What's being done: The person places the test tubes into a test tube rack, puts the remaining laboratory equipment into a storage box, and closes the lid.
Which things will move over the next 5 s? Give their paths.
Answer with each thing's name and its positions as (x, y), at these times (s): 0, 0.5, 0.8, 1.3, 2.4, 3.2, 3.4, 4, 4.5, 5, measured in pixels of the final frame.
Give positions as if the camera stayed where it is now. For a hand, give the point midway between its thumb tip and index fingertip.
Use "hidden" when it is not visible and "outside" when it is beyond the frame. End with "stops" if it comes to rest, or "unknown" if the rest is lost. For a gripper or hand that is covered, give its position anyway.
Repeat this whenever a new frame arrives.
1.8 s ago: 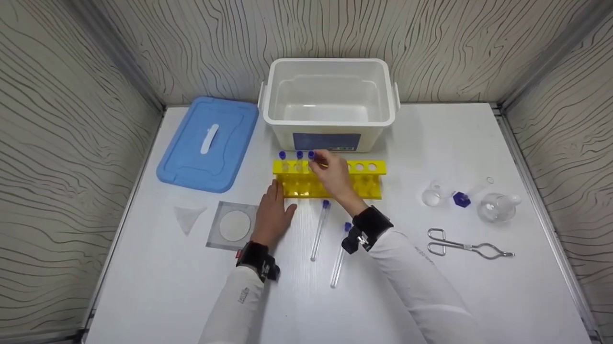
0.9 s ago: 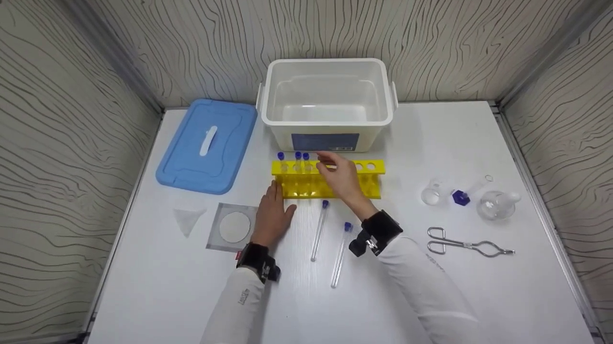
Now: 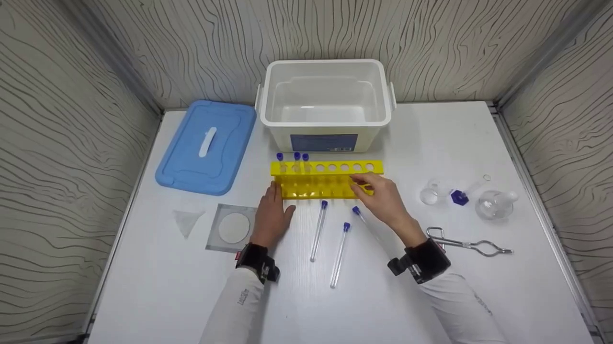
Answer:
clear test tube with blue cap: (374, 234) (374, 234) (374, 234) (374, 234) (375, 223) (361, 196) (355, 187) (342, 161) (334, 157) (327, 156)
right hand: (357, 191) (366, 210) (367, 220) (367, 225) (368, 215) (358, 187) (354, 179) (347, 156) (341, 154) (335, 155)

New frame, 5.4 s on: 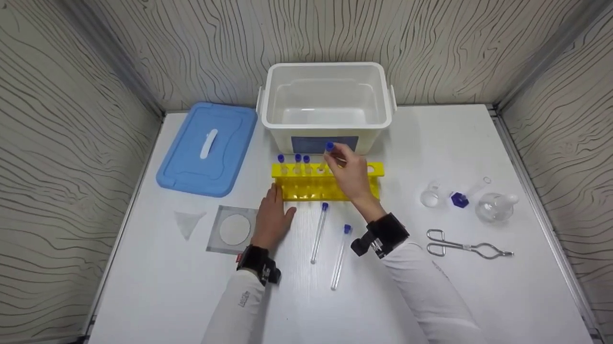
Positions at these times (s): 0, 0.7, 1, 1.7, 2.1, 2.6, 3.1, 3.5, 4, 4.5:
clear test tube with blue cap: (340, 258) (340, 258) (340, 258) (340, 258) (340, 258) (340, 258) (340, 258) (340, 258) (351, 257) (353, 240)
right hand: (333, 160) (329, 169) (328, 171) (335, 171) (349, 181) (360, 212) (356, 233) (352, 244) (353, 238) (353, 219)

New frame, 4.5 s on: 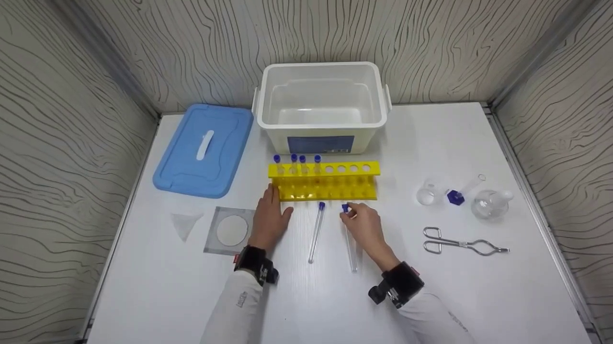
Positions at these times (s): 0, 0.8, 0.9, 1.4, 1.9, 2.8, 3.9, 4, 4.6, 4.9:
clear test tube with blue cap: (350, 239) (350, 195) (349, 189) (342, 159) (335, 157) (330, 168) stops
right hand: (350, 218) (352, 176) (351, 172) (347, 153) (342, 153) (338, 166) (343, 176) (343, 180) (329, 212) (330, 216)

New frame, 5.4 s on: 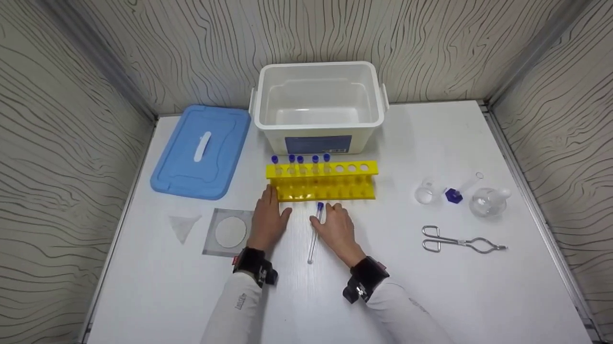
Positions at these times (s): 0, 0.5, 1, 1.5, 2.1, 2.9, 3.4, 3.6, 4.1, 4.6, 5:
clear test tube with blue cap: (315, 233) (321, 233) (331, 231) (334, 220) (349, 199) (350, 155) (347, 154) (346, 156) (343, 164) (340, 170) (340, 171)
right hand: (326, 220) (326, 224) (330, 225) (329, 213) (347, 190) (358, 155) (354, 154) (354, 154) (350, 162) (348, 170) (348, 172)

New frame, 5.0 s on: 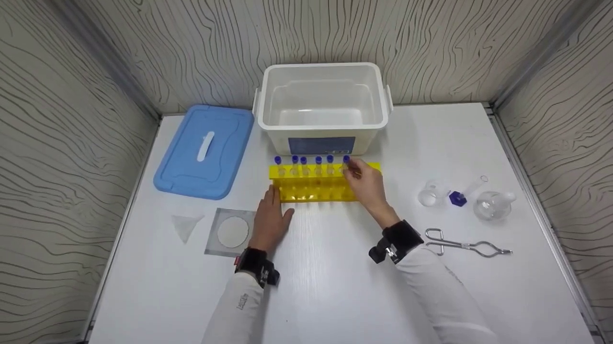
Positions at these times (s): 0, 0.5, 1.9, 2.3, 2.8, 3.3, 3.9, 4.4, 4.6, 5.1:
clear test tube with blue cap: (306, 173) (306, 173) (306, 173) (308, 173) (326, 171) (339, 167) (350, 164) (367, 162) (372, 161) (381, 161)
clear test tube with blue cap: (318, 173) (318, 173) (318, 173) (319, 173) (340, 170) (352, 166) (363, 163) (380, 161) (385, 160) (395, 160)
clear test tube with blue cap: (329, 172) (329, 172) (329, 172) (331, 172) (351, 169) (363, 165) (374, 161) (392, 160) (396, 158) (405, 158)
clear test tube with blue cap: (343, 172) (342, 172) (342, 172) (344, 171) (364, 169) (375, 164) (387, 160) (404, 159) (408, 157) (418, 158)
yellow test tube rack: (325, 183) (325, 183) (325, 183) (327, 182) (346, 181) (357, 177) (369, 173) (385, 171) (389, 170) (399, 170)
left hand: (293, 206) (292, 205) (281, 190) (287, 192) (305, 192) (316, 189) (327, 186) (344, 184) (349, 183) (357, 181)
right hand: (351, 173) (357, 181) (355, 185) (357, 186) (376, 183) (388, 179) (400, 173) (417, 171) (420, 171) (429, 171)

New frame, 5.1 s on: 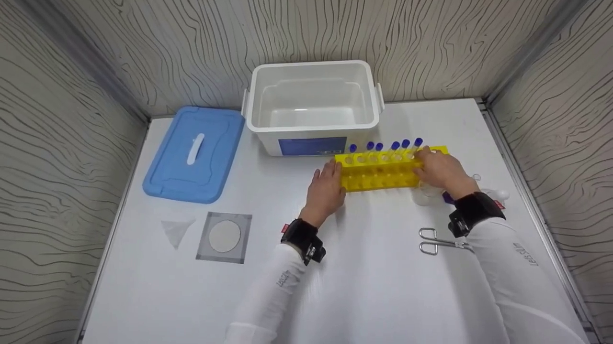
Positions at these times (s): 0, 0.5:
left hand: (349, 182) (338, 172)

